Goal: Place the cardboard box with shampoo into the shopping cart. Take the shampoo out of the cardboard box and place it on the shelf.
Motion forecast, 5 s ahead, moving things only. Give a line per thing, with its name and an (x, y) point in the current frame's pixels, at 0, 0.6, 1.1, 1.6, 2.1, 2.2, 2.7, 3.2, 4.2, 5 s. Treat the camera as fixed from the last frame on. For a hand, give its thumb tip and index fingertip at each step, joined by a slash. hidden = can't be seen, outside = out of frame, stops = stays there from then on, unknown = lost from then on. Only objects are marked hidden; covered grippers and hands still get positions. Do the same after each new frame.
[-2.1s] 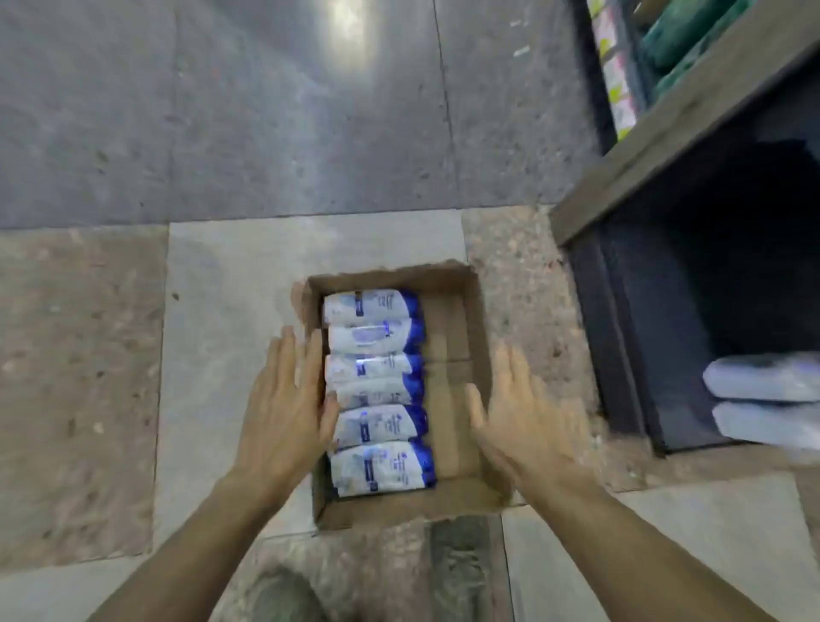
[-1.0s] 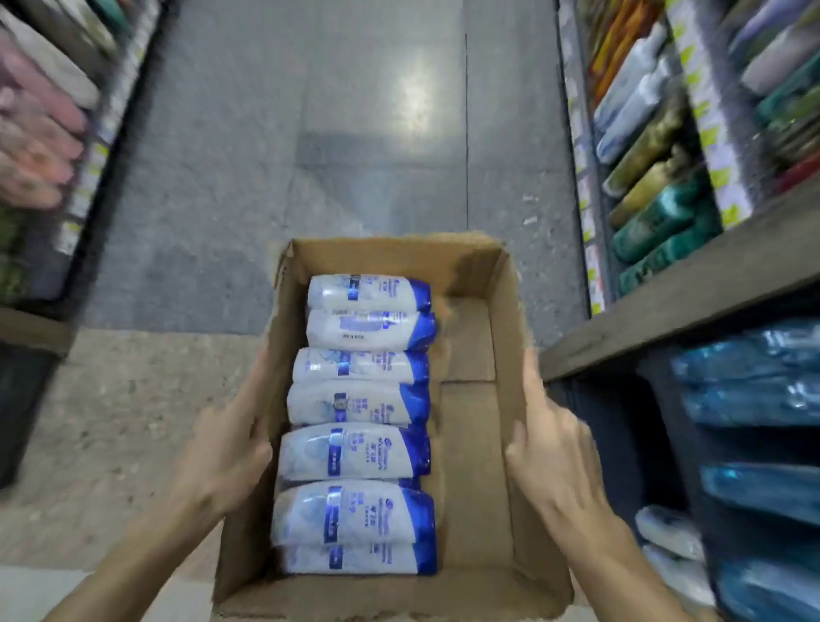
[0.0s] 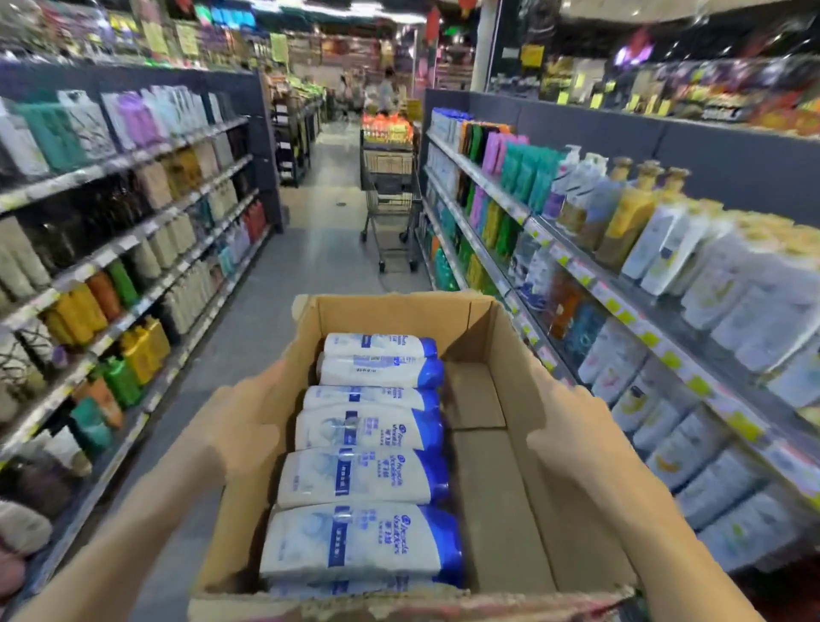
open cardboard box: (404, 455) (380, 255) (374, 192) (394, 157) (394, 148) (393, 148) (397, 146) (397, 158) (395, 196) (396, 210)
white shampoo bottle with blue cap: (369, 430) (365, 241) (363, 181) (386, 149) (386, 142) (387, 141) (391, 140) (390, 152) (390, 190) (390, 204)
white shampoo bottle with blue cap: (379, 372) (369, 223) (366, 171) (388, 142) (388, 137) (389, 136) (393, 135) (391, 147) (389, 185) (391, 200)
white shampoo bottle with blue cap: (379, 346) (368, 218) (367, 169) (387, 141) (387, 137) (388, 136) (392, 136) (390, 148) (389, 186) (391, 199)
left hand: (302, 415)/(312, 339) (320, 242)/(327, 211) (333, 184)/(344, 165) (367, 152)/(369, 138) (369, 145)/(372, 135) (369, 143)/(372, 134) (378, 142)/(379, 133) (379, 153)/(380, 151) (381, 192)/(380, 184) (385, 197)/(386, 200)
right hand: (539, 426)/(521, 335) (439, 245)/(436, 210) (416, 189)/(412, 163) (423, 157)/(422, 136) (418, 147)/(416, 131) (417, 146)/(416, 131) (416, 145)/(416, 132) (412, 156)/(413, 146) (409, 196)/(409, 187) (390, 202)/(391, 205)

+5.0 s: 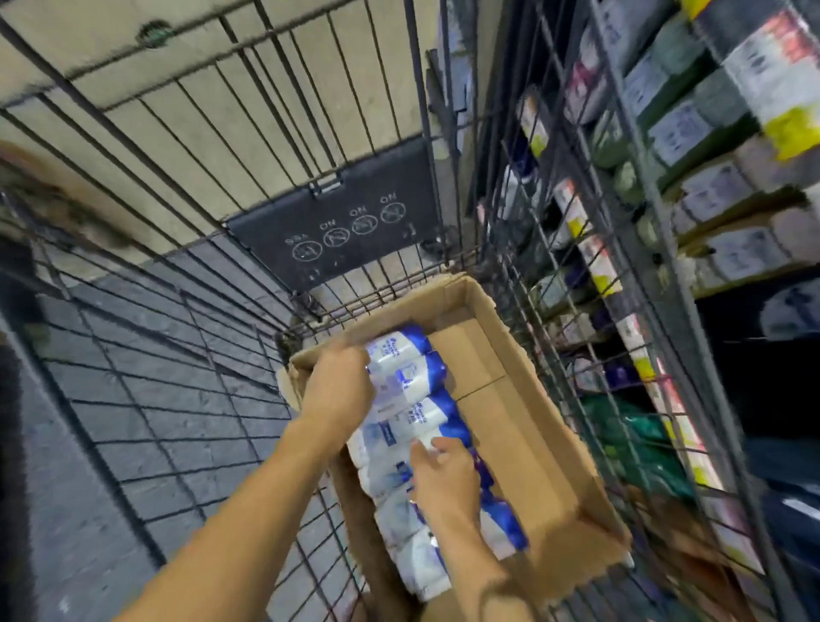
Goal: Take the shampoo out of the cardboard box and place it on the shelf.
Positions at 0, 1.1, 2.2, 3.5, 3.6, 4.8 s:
white shampoo bottle with blue cap: (410, 449) (371, 414) hidden hidden hidden hidden
white shampoo bottle with blue cap: (397, 382) (356, 382) hidden hidden hidden hidden
left hand: (355, 370)/(364, 369) (345, 401)/(337, 376) unknown
right hand: (408, 441)/(418, 449) (343, 384)/(399, 374) unknown

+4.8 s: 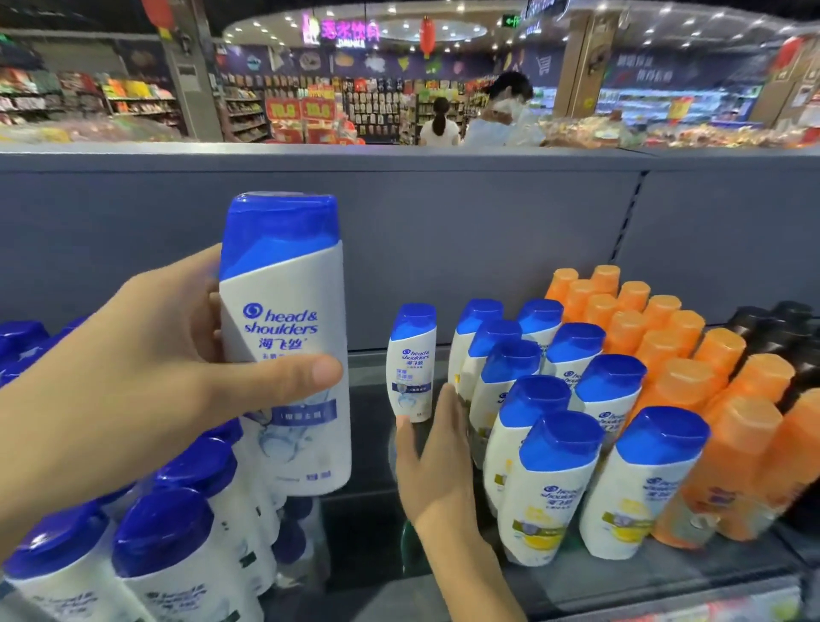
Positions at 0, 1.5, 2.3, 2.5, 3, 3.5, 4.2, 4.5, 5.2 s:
white shampoo bottle with blue cap: (287, 344) (360, 369) stops
left hand: (353, 399)/(328, 295) (361, 362)/(357, 323) outside outside outside outside outside outside outside
right hand: (399, 414)/(440, 374) (403, 491)/(421, 445) outside outside outside outside outside outside outside

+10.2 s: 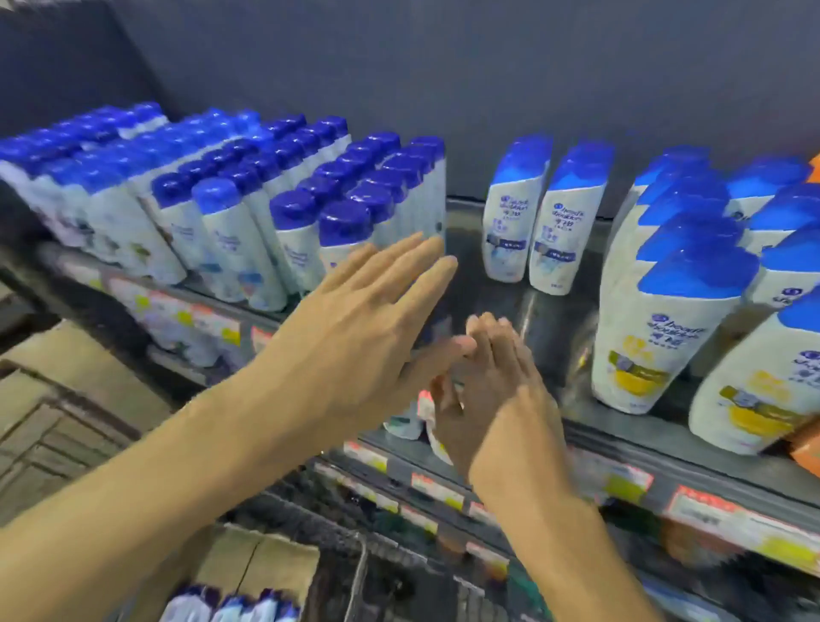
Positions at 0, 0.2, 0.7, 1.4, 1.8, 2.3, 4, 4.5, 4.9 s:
white shampoo bottle with blue cap: hidden hidden outside outside outside (209, 558) (560, 239) stops
white shampoo bottle with blue cap: hidden hidden outside outside outside (162, 559) (428, 119) (466, 172) (485, 198)
left hand: (459, 336)/(438, 263) (320, 439)/(301, 360) outside/(104, 618) outside/(231, 596) outside/(226, 605) (163, 568)/(167, 512) (456, 132)/outside unknown
right hand: (439, 359)/(471, 322) (316, 464)/(354, 411) outside (251, 615)/(283, 606) outside/(250, 617) (174, 559)/(202, 527) (548, 225)/(596, 206) (557, 231)/(603, 209) (486, 316)/(551, 296)

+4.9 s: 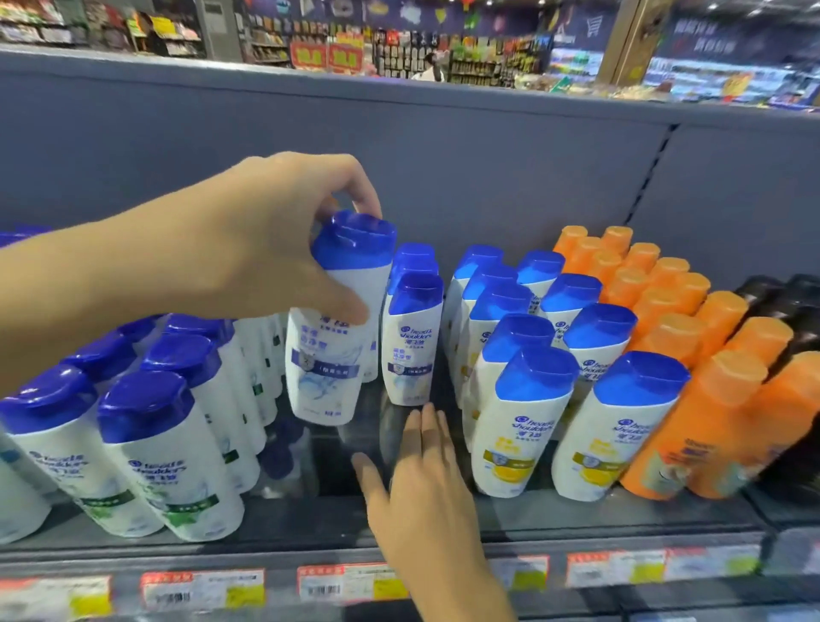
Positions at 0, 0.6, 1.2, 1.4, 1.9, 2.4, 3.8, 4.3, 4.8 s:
white shampoo bottle with blue cap: (334, 337) (355, 342) (354, 344) (364, 344) (383, 398) hidden hidden hidden hidden
right hand: (359, 447)/(414, 395) (373, 482)/(412, 412) (368, 479)/(411, 438) (369, 483)/(417, 453) (341, 507)/(401, 446) outside outside outside outside

